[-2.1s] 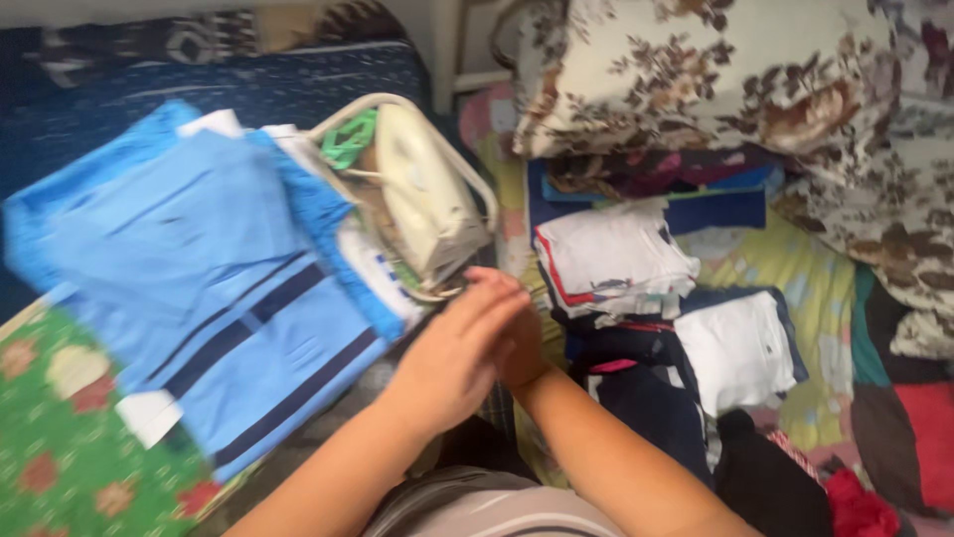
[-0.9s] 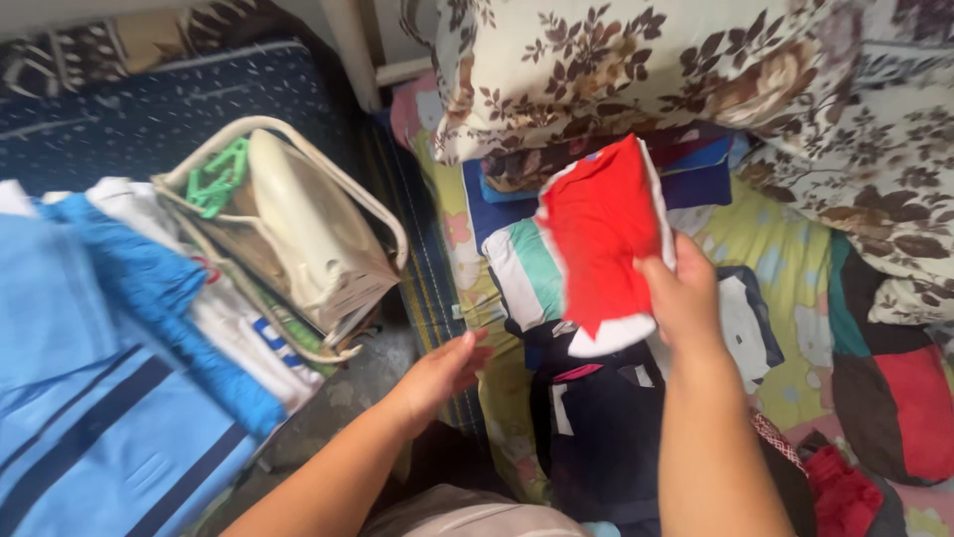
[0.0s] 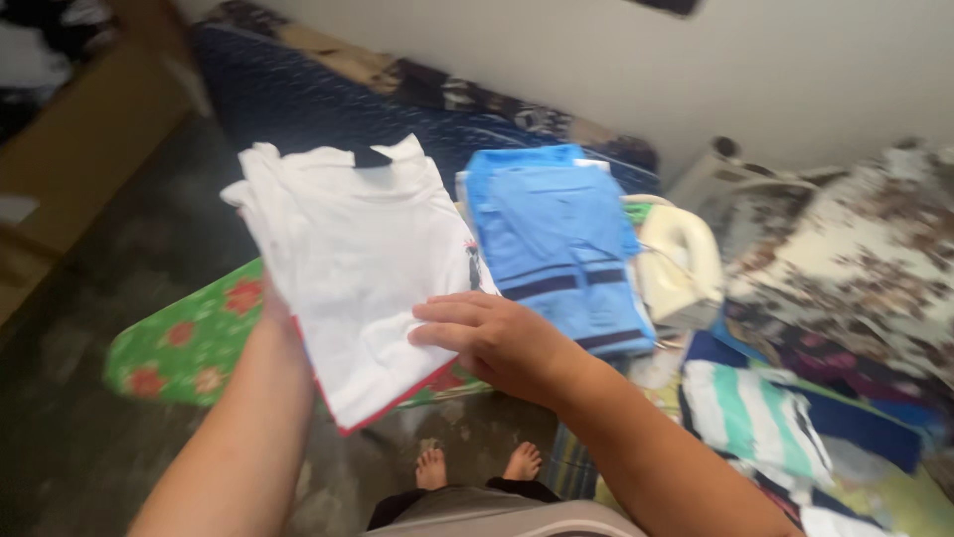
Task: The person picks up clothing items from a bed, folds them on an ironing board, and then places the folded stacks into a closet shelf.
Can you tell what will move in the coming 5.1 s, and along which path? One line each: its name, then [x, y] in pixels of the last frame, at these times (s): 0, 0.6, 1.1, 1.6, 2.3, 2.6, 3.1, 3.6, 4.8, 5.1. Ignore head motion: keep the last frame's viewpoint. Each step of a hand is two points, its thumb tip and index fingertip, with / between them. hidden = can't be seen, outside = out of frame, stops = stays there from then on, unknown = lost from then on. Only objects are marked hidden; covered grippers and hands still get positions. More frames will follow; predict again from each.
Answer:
folded white and red T-shirts: [362, 276] [348, 306] [353, 297] [360, 295] [320, 297] [330, 303] [330, 303] [330, 303] [330, 303] hidden
left hand: [257, 200]/[353, 181] [276, 312]/[247, 305] [341, 369]/[302, 359] [339, 360]/[294, 351] [313, 347]/[307, 329] [325, 295]/[300, 273] [664, 409]/[691, 396] [524, 333]/[519, 311] [733, 452]/[761, 440] [707, 438]/[715, 427]
right hand: [464, 346]/[410, 335] [433, 383]/[403, 341] [436, 330]/[399, 315] [421, 351]/[416, 314] [410, 345]/[426, 332] [448, 364]/[459, 324] [599, 464]/[590, 446] [617, 363]/[594, 341] [699, 403]/[703, 398] [710, 441]/[740, 435]

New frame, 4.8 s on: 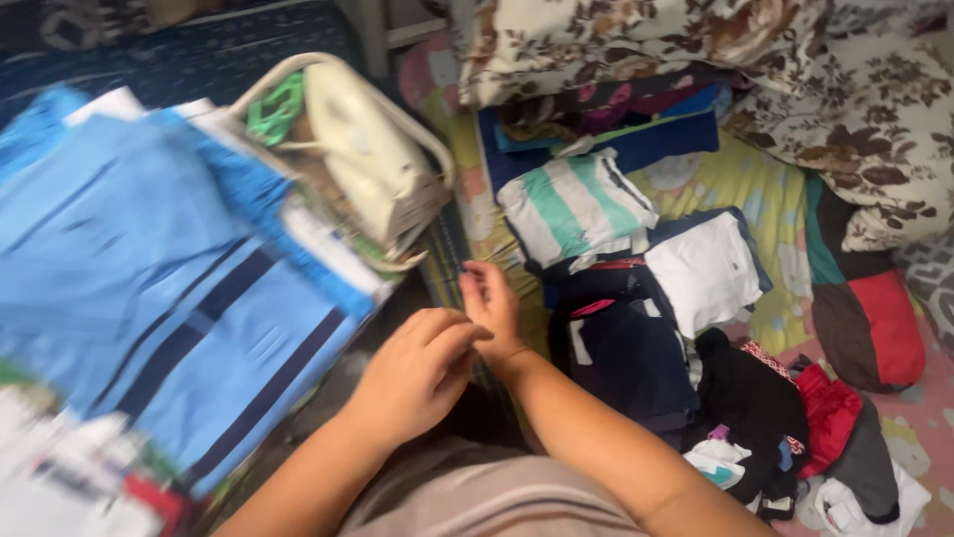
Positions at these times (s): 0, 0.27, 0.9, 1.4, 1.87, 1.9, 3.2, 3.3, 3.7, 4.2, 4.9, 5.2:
folded red Legends jersey: hidden hidden hidden hidden hidden hidden [611, 208] [615, 204] [616, 206] [629, 295] outside outside
bunch of folded clothes with mint-striped top: [574, 209] [574, 209] [596, 186] [611, 171] [607, 176] [607, 177] [629, 164] [633, 163] [655, 158] [602, 188] [538, 173] [538, 173]
left hand: [465, 368]/[479, 340] [498, 296]/[500, 278] [533, 264]/[533, 257] [540, 236]/[539, 240] [546, 223]/[524, 215] [545, 223]/[519, 214] [579, 229]/[561, 211] [591, 224]/[571, 207] [593, 236]/[590, 232] [592, 313]/[595, 292] outside outside
right hand: [464, 278]/[469, 264] [524, 270]/[545, 244] [594, 210]/[601, 200] [632, 196]/[626, 197] [630, 197]/[621, 197] [629, 197]/[621, 197] [645, 194]/[671, 176] [649, 194]/[675, 175] [675, 184]/[708, 166] [618, 259]/[650, 211] outside outside

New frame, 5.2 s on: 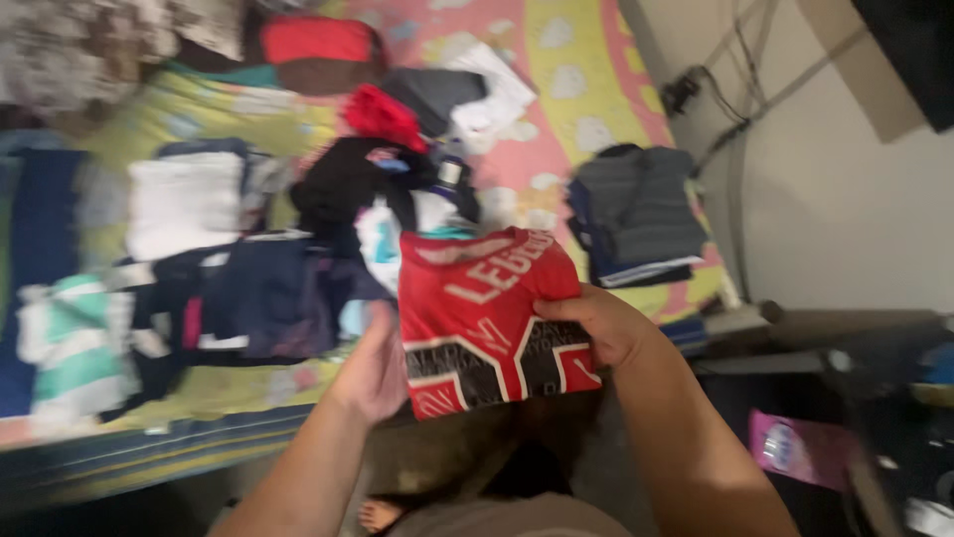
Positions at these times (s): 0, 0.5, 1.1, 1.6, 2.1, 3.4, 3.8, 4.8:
folded red Legends jersey: [492, 318] [619, 160] [596, 142] [590, 188] [643, 233] hidden hidden hidden
left hand: [370, 302]/[441, 304] [561, 216]/[550, 191] [554, 203]/[535, 182] [538, 236]/[505, 214] [427, 275]/[406, 260] outside outside unknown
right hand: [539, 307]/[521, 294] [647, 204]/[628, 184] [626, 190]/[630, 186] [617, 202]/[634, 187] [446, 277]/[435, 243] outside outside outside

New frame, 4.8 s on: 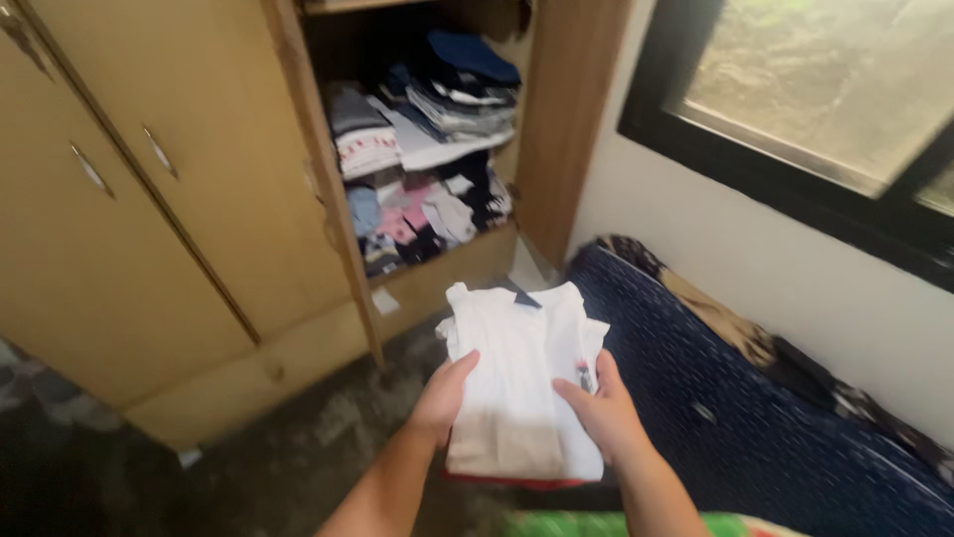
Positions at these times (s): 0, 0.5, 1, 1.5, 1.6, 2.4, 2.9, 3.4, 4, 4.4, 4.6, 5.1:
folded white and red T-shirts: [523, 385] [427, 272] [426, 182] [389, 146] [379, 133] [342, 106] [326, 114] [323, 103] [306, 93] [253, 59] [246, 43] [252, 51]
left hand: [472, 352]/[491, 349] [389, 246]/[408, 247] [400, 165]/[412, 174] [354, 133]/[356, 144] [346, 126]/[348, 138] [313, 84]/[311, 99] [312, 89]/[303, 99] [310, 85]/[300, 95] [288, 64]/[281, 74] [226, 40]/[219, 45] [216, 14]/[204, 6] [272, 57]/[261, 57]
right hand: [554, 384]/[567, 354] [452, 271]/[467, 246] [447, 177]/[454, 160] [411, 135]/[408, 121] [403, 121]/[397, 111] [367, 106]/[357, 99] [355, 124]/[350, 115] [351, 111]/[344, 102] [333, 104]/[327, 95] [277, 59]/[276, 49] [266, 44]/[253, 47] [268, 61]/[262, 69]

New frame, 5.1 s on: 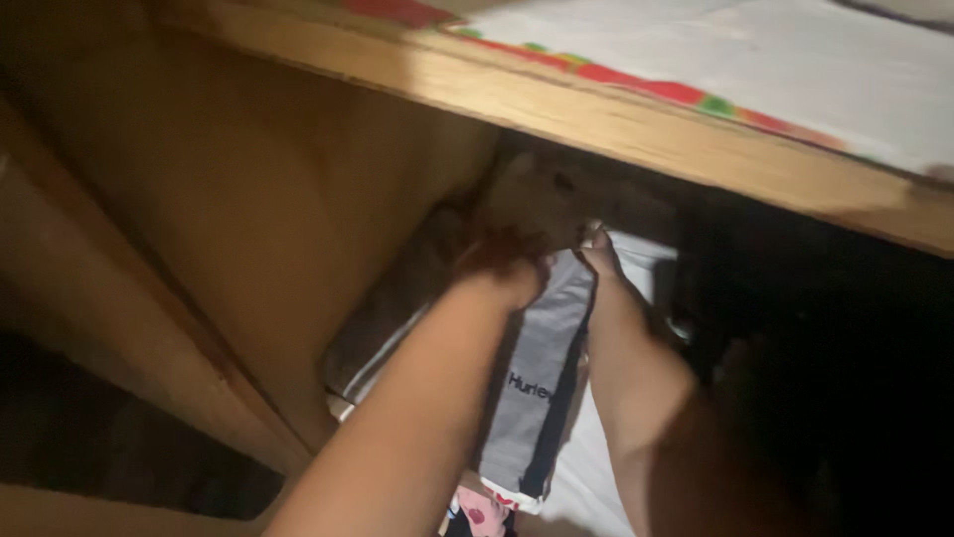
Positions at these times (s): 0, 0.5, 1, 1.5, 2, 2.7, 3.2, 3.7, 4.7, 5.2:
folded white and red T-shirts: [544, 201] [531, 225] hidden hidden hidden hidden hidden hidden hidden hidden
left hand: [548, 257]/[538, 235] [538, 284]/[526, 257] [407, 466]/[394, 403] outside unknown
right hand: [572, 212]/[564, 210] [558, 251]/[573, 243] [408, 430]/[424, 375] outside unknown

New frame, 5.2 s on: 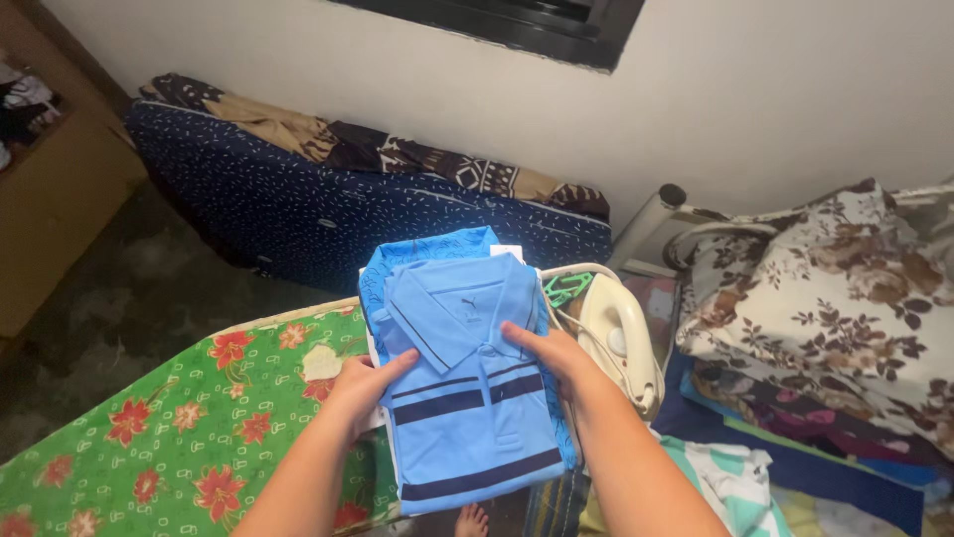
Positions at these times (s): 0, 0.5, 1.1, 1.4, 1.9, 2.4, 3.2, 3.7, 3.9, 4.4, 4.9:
stack of folded shirts with blue polo on top: [465, 373] [466, 368] [470, 359] [490, 357] [471, 370] [365, 309] outside outside outside outside outside
left hand: [414, 355]/[410, 365] [421, 352]/[424, 350] [432, 338]/[431, 332] [464, 341]/[414, 353] [427, 352]/[432, 356] [286, 289]/[317, 248] outside outside outside outside outside
right hand: [503, 328]/[503, 333] [517, 339]/[511, 337] [518, 337]/[509, 335] [544, 340]/[536, 344] [527, 346]/[520, 351] [445, 272]/[428, 277] [38, 294]/[45, 314] outside outside outside outside

